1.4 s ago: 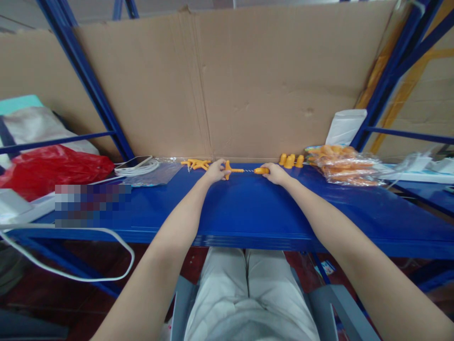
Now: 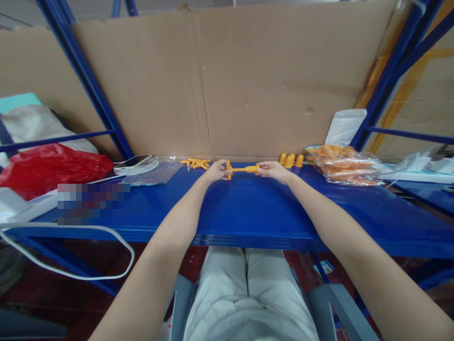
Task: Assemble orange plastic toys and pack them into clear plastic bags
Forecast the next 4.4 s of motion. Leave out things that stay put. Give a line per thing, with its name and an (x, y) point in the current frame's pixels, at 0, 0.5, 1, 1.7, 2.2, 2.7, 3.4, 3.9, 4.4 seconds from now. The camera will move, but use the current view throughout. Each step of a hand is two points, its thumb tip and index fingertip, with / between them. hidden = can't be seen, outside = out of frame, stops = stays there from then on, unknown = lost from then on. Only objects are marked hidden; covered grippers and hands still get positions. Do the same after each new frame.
right hand: (256, 170)/(253, 165) (256, 171)/(253, 165) (255, 165)/(254, 171) stops

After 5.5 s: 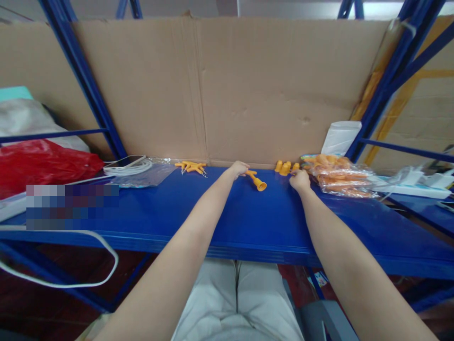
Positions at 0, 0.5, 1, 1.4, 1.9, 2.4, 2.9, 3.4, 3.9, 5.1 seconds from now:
orange T-handle corkscrew: hidden hidden hidden (201, 171) (219, 170) (228, 173) (231, 173) (225, 172) stops
orange flared plastic sleeve: hidden hidden hidden (283, 159) (268, 163) (257, 170) (254, 170) (253, 170) (254, 170) (241, 171)
left hand: (248, 170)/(251, 167) (202, 168)/(207, 166) unknown
right hand: (292, 177)/(287, 172) (276, 175)/(277, 172) (278, 173)/(280, 170) (279, 162)/(282, 158) (268, 167)/(266, 160) (260, 173)/(255, 168) (256, 174)/(252, 169) (257, 173)/(252, 169) (256, 174)/(253, 170) (244, 174)/(242, 169)

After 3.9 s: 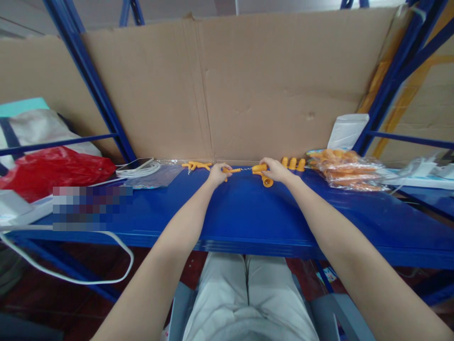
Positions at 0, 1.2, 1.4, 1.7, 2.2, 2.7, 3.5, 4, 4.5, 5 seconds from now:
orange flared plastic sleeve: (260, 168) (247, 168) (249, 170) stops
left hand: (231, 175)/(232, 171) (231, 174)/(225, 159) (232, 175)/(230, 167) (234, 175)/(232, 170) stops
right hand: (262, 171)/(259, 167) (250, 172)/(248, 167) (251, 172)/(249, 166) (253, 172)/(251, 165) (252, 171)/(252, 171) (250, 169)/(251, 170) (252, 169)/(254, 171) (255, 160)/(255, 177) (255, 165)/(255, 177) (256, 162)/(252, 174)

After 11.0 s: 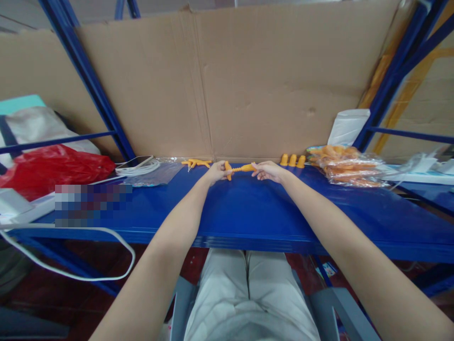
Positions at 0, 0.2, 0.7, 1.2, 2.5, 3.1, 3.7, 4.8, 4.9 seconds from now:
orange T-handle corkscrew: (233, 170) (233, 170) (233, 170) (236, 170) (252, 169) stops
orange flared plastic sleeve: (248, 168) (247, 168) (248, 168) (250, 176) (261, 176) stops
left hand: (234, 173)/(230, 168) (233, 172)/(230, 167) (233, 172)/(231, 168) (234, 163)/(233, 164) (264, 172)/(261, 172) (204, 166)/(205, 159) (204, 170)/(209, 165) (218, 173)/(216, 167) (215, 174)/(215, 169)
right hand: (249, 164)/(251, 170) (249, 163)/(251, 171) (255, 156)/(254, 171) (269, 164)/(270, 165) (284, 164)/(281, 164) (294, 169)/(295, 164) (294, 167)/(295, 162) (296, 159)/(298, 154) (294, 160)/(296, 153)

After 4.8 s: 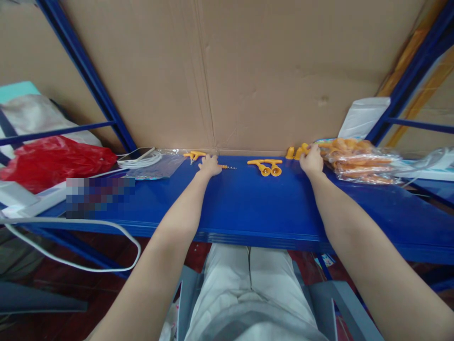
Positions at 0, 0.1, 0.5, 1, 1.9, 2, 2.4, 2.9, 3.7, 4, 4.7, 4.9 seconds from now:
orange T-handle corkscrew: (221, 167) (221, 166) (226, 168) (229, 163) (234, 160) (234, 160) (235, 161) (237, 161) (235, 161) (235, 162) (241, 162) (241, 163)
orange flared plastic sleeve: (306, 149) (303, 149) (291, 147) (283, 149) (270, 149) (269, 150) (264, 157) (255, 162) (264, 153) (263, 153) (258, 159) (258, 159)
left hand: (220, 166)/(219, 160) (217, 167)/(217, 161) (220, 168)/(224, 167) (223, 165)/(226, 162) (233, 165)/(232, 160) (233, 164)/(231, 159) (232, 165)/(232, 160) (235, 165)/(234, 160) (233, 165)/(232, 161) (232, 165)/(232, 161) (238, 167)/(238, 162) (239, 167)/(239, 162)
right hand: (302, 153)/(304, 147) (301, 153)/(303, 146) (292, 153)/(295, 143) (286, 154)/(283, 144) (271, 155)/(272, 146) (270, 155)/(272, 147) (265, 160)/(264, 152) (258, 164)/(255, 157) (266, 157)/(263, 148) (265, 157)/(263, 149) (258, 162)/(257, 154) (257, 158)/(260, 153)

